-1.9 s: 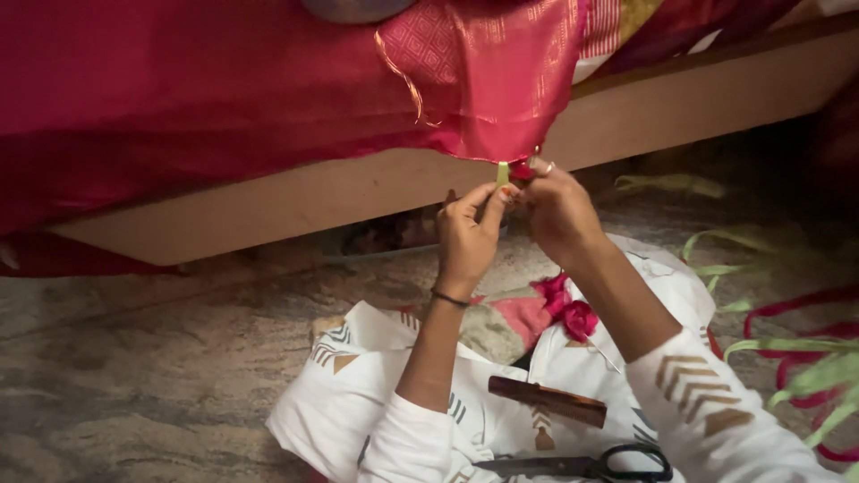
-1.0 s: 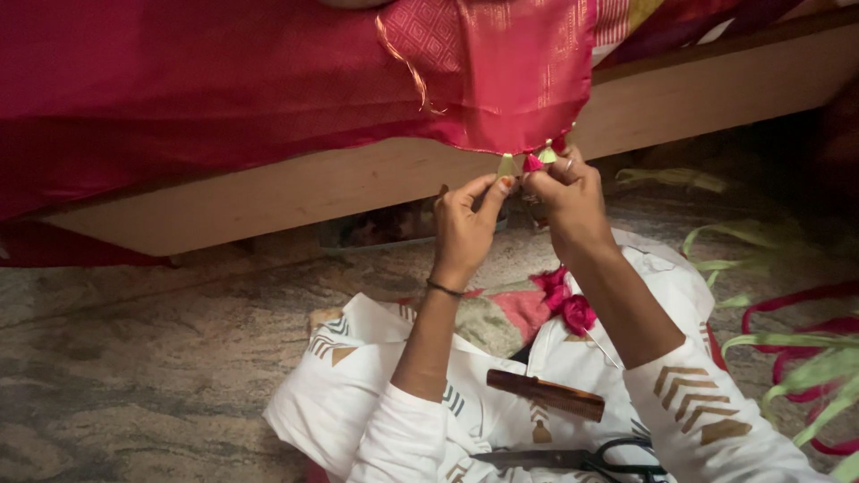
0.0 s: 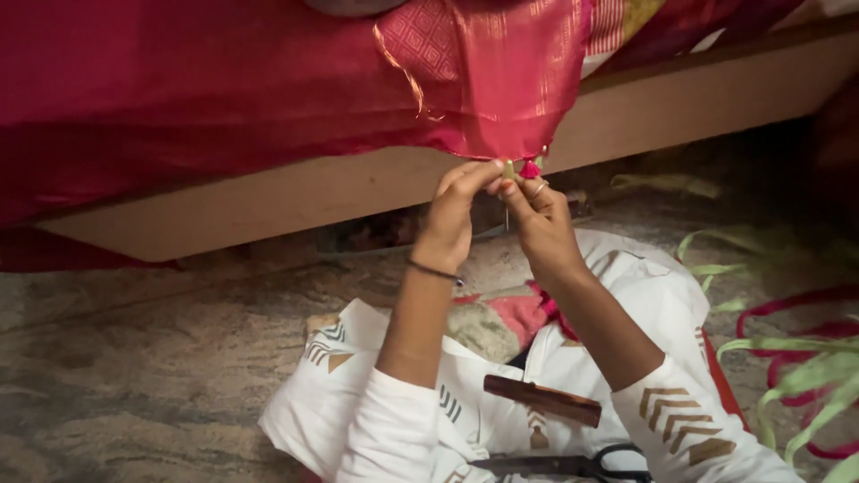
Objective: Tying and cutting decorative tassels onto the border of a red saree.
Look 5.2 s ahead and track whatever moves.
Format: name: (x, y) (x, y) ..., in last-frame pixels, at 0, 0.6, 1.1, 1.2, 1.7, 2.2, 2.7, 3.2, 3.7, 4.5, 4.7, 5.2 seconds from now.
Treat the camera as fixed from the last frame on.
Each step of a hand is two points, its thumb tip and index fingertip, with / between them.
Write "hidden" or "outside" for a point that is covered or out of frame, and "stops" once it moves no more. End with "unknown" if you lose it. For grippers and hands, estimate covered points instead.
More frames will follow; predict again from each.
brown comb: (542, 398) (530, 376) (611, 212) (617, 215) (598, 226) (575, 398) stops
left hand: (489, 168)/(494, 171) (507, 157)/(515, 168) (512, 155)/(508, 152) (509, 154)/(507, 153) (506, 163)/(519, 174) (515, 178)/(521, 175) (515, 179)/(514, 171) (495, 167)/(509, 160) (510, 166)/(522, 170) (502, 180)/(504, 171) (509, 179)/(510, 178) (501, 177)/(502, 167)
right hand: (507, 186)/(494, 184) (537, 379)/(523, 361) (558, 170)/(526, 154) (558, 176)/(527, 161) (554, 209)/(526, 198) (544, 276)/(533, 263) (525, 151)/(529, 170) (523, 169)/(516, 182) (513, 189)/(503, 177) (471, 121)/(469, 118) (447, 102)/(447, 101) (434, 93)/(433, 102)

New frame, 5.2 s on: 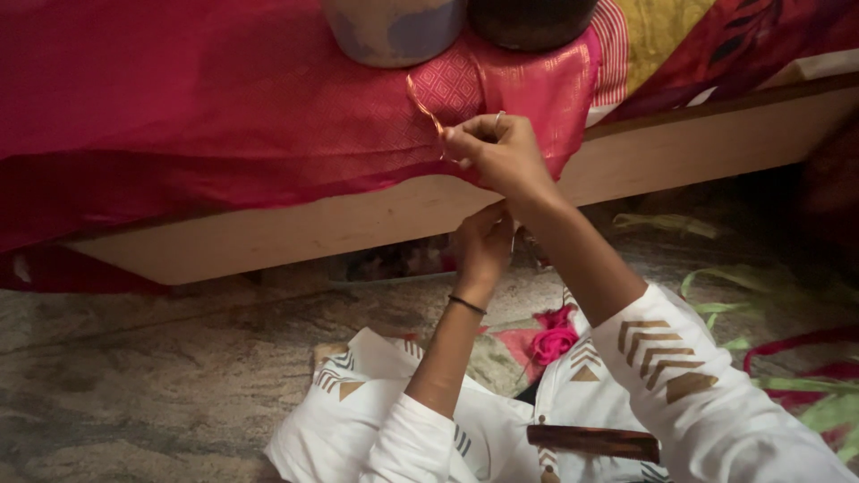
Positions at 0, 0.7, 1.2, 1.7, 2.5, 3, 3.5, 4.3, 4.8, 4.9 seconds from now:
red saree with gold border: (331, 110) (329, 106) (331, 103) (326, 98) (328, 111) (336, 115) (343, 116) (340, 122) (330, 143) (328, 142)
thin gold thread strand: (444, 136) hidden hidden hidden hidden hidden hidden (525, 190) (480, 186) (484, 189)
right hand: (452, 132)/(450, 139) (639, 386)/(640, 373) unknown

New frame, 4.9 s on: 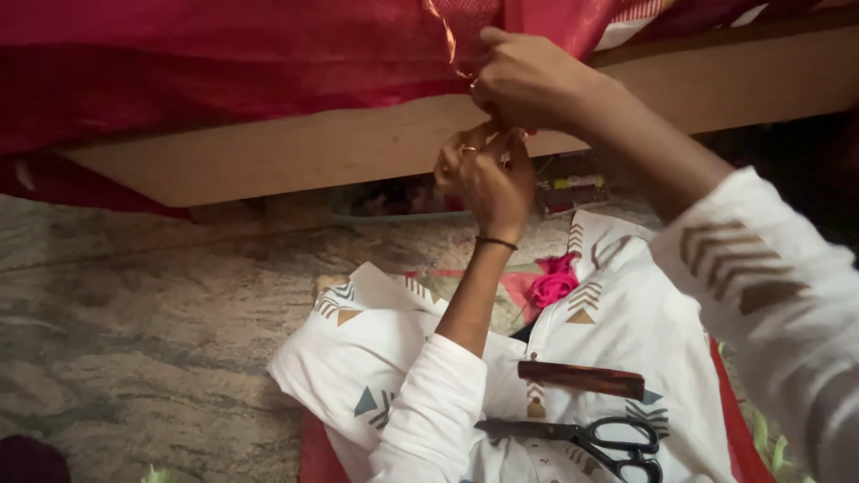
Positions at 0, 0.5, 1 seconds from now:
thin gold thread strand: (503, 120) (529, 137) (518, 133)
right hand: (494, 115)/(498, 109) (534, 145)/(526, 130) (537, 139)/(520, 126)

